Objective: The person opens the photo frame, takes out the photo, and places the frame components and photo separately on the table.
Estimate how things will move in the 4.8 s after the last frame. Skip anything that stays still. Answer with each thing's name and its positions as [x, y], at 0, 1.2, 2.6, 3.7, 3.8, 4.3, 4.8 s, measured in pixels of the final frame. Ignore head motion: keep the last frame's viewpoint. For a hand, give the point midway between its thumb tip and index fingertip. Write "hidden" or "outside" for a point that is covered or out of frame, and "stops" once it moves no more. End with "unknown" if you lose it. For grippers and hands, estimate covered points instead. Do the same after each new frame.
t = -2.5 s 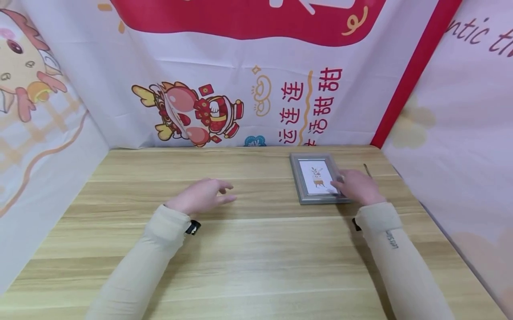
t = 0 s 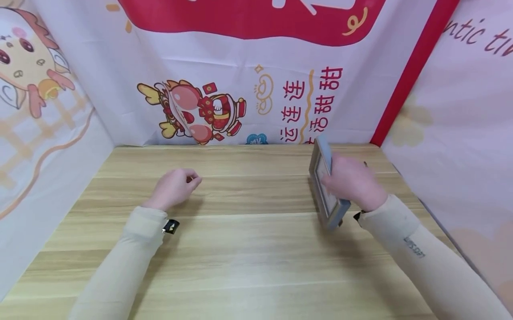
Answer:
gray and white photo frame: [327, 184] [276, 196] [265, 201] stops
black and yellow screwdriver: [368, 166] [368, 166] [368, 166] [368, 166] [368, 166] [378, 190] [377, 169]
left hand: [197, 181] [194, 176] [207, 183] [236, 208] [236, 209] unknown
right hand: [323, 174] [245, 200] [264, 166] [374, 186] [375, 190] [375, 196] [374, 174]

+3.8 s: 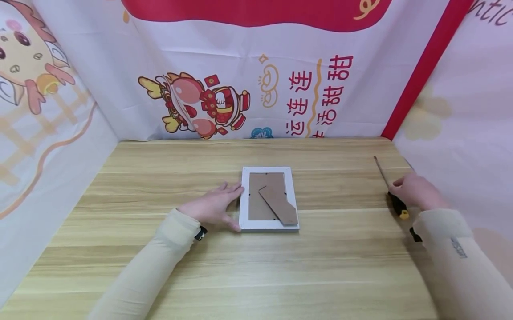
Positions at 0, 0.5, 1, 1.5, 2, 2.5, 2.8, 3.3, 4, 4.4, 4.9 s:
black and yellow screwdriver: [391, 193] [391, 192] [391, 170] [356, 164] [319, 183] [311, 192] [308, 194] [307, 194] [300, 178] [285, 169] [280, 170]
right hand: [386, 188] [387, 193] [385, 171] [351, 167] [314, 186] [307, 195] [304, 196] [304, 196] [297, 182] [284, 175] [279, 176]

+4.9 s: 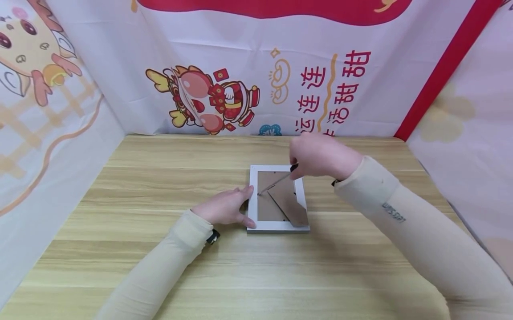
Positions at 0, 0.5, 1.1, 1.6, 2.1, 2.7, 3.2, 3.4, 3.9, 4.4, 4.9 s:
black and yellow screwdriver: [292, 172] [318, 181] [313, 191] [306, 181] [293, 173] [277, 176] [298, 174] [310, 175] [313, 189] [309, 186] [296, 174]
right hand: [290, 178] [312, 185] [308, 193] [302, 185] [291, 178] [278, 172] [299, 179] [309, 180] [310, 192] [304, 190] [293, 180]

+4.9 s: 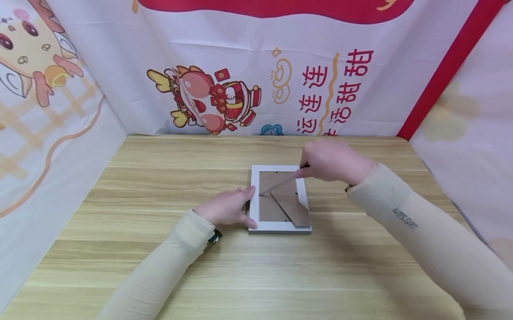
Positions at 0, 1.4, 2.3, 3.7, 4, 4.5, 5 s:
black and yellow screwdriver: [297, 174] hidden [305, 165] [303, 177] [297, 173] [279, 166] [259, 165]
right hand: [295, 180] [248, 164] [303, 171] [301, 181] [295, 172] [273, 161] [247, 158]

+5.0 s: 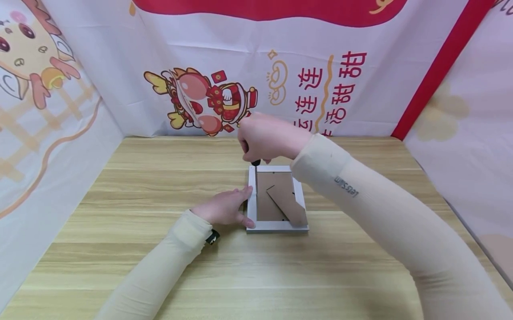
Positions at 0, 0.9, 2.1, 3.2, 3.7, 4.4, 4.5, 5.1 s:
black and yellow screwdriver: [256, 164] [261, 164] [281, 166] [346, 159] [359, 171] [359, 178] stops
right hand: [244, 158] [250, 160] [282, 166] [343, 166] [354, 175] [355, 180] stops

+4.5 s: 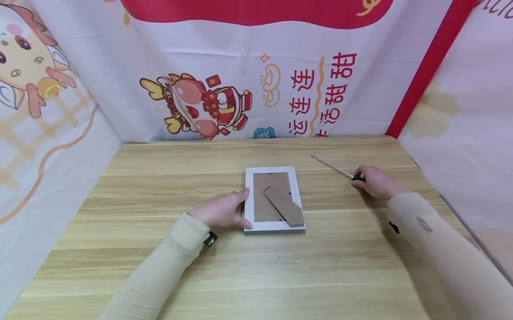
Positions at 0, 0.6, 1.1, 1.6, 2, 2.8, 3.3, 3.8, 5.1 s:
gray and white photo frame: [274, 200] [274, 200] [274, 200] [274, 199] [273, 200] [277, 198] [281, 206] [283, 209] [281, 210]
left hand: [247, 207] [248, 206] [240, 181] [247, 175] [247, 179] [233, 197] [236, 224] [241, 237] [246, 208]
right hand: [349, 180] [349, 180] [324, 196] [294, 222] [291, 223] [309, 191] [304, 184] [299, 184] [361, 179]

